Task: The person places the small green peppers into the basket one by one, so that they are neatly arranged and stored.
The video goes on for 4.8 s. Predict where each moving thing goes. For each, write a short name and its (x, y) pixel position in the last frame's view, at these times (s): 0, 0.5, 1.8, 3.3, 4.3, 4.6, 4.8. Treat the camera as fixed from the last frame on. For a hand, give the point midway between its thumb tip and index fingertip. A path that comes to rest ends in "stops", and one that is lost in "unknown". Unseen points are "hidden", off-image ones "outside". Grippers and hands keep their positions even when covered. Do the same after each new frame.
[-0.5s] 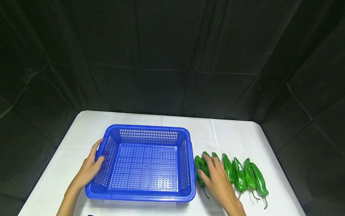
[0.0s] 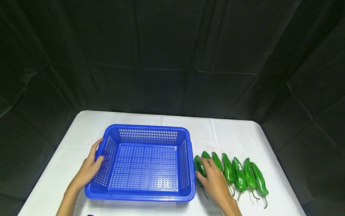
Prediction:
green pepper: (199, 170) (198, 170) (197, 168) (207, 156) (205, 146) (202, 142) (200, 140)
right hand: (203, 161) (198, 164) (199, 167) (206, 154) (204, 145) (202, 141) (199, 139)

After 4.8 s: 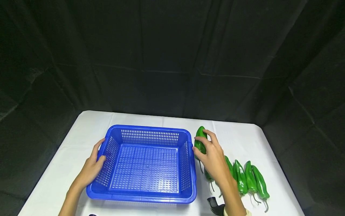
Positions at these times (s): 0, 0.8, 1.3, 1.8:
green pepper: (201, 142) (186, 134) (181, 133) (172, 131)
right hand: (200, 141) (186, 135) (182, 133) (172, 132)

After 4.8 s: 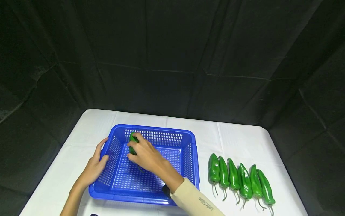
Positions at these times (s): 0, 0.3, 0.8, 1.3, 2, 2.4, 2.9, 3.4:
green pepper: (134, 146) (132, 148) (129, 152) (128, 154) (125, 156) (125, 157) stops
right hand: (137, 147) (136, 147) (134, 150) (132, 151) (131, 153) (130, 154) (129, 153) (130, 148)

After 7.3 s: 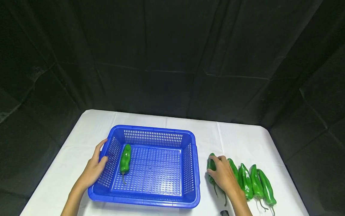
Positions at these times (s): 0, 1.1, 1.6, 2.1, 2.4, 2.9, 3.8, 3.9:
green pepper: (212, 169) (213, 163) (213, 154) (211, 147) (208, 144) (202, 139) (190, 131) (188, 131)
right hand: (214, 160) (214, 156) (214, 148) (211, 141) (208, 138) (203, 134) (191, 126) (189, 127)

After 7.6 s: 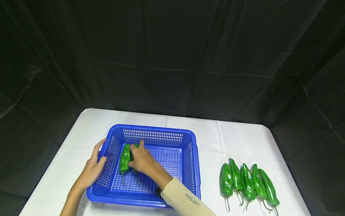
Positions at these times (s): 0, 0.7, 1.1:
right hand: (138, 154) (139, 150) (141, 145)

